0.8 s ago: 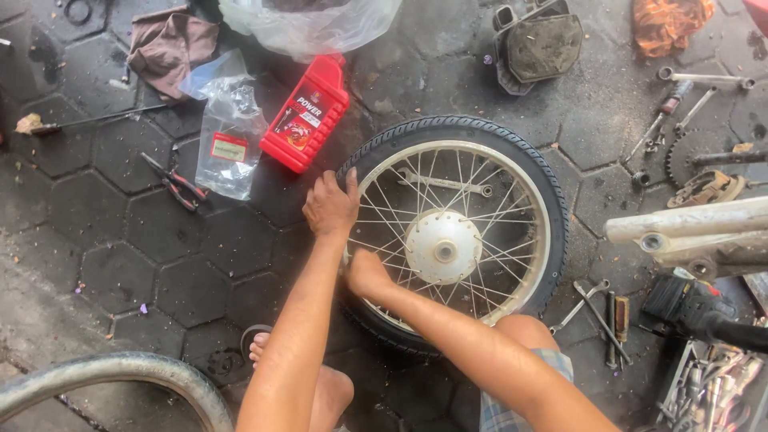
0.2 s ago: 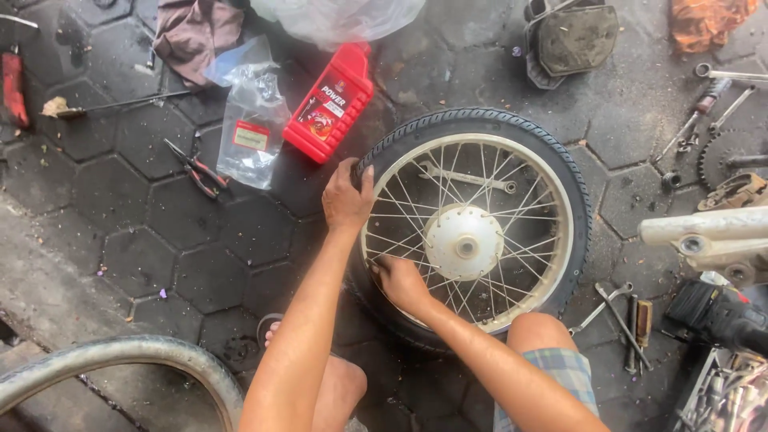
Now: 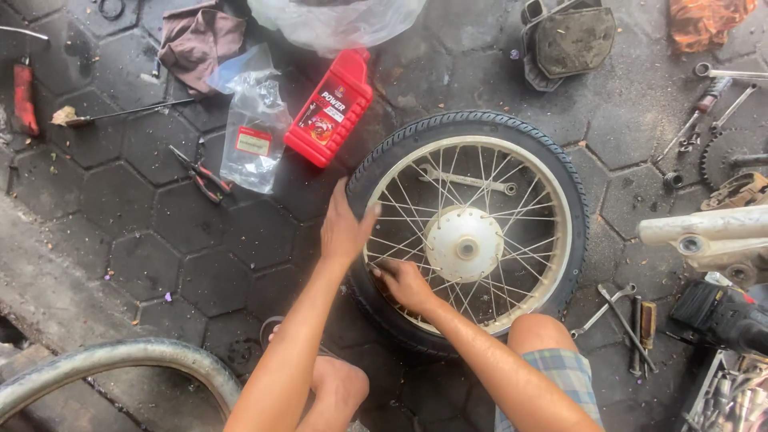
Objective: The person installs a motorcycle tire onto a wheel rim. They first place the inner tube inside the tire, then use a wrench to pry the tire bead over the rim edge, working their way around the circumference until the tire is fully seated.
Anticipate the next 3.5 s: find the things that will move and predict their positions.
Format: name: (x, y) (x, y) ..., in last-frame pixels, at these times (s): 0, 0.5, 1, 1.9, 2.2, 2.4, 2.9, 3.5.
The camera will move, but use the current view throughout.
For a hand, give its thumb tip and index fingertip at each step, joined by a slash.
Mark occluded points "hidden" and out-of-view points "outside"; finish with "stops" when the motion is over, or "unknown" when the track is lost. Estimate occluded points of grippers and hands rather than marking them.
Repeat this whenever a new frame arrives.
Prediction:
small metal prying wrench: (377, 271) (371, 272) (365, 272) (361, 290) (392, 296) (391, 303) (389, 307) (385, 311)
left hand: (375, 210)/(346, 179) (375, 252)/(340, 200) (377, 249)/(360, 239) (354, 214)/(343, 230) (349, 213)/(345, 230) (350, 212)/(346, 228) stops
right hand: (375, 273)/(373, 270) (375, 276)/(370, 272) (362, 280)/(371, 291) (356, 293)/(358, 292) (395, 309)/(396, 297) (395, 308)/(405, 307) (390, 310)/(394, 309) (376, 315)/(388, 315)

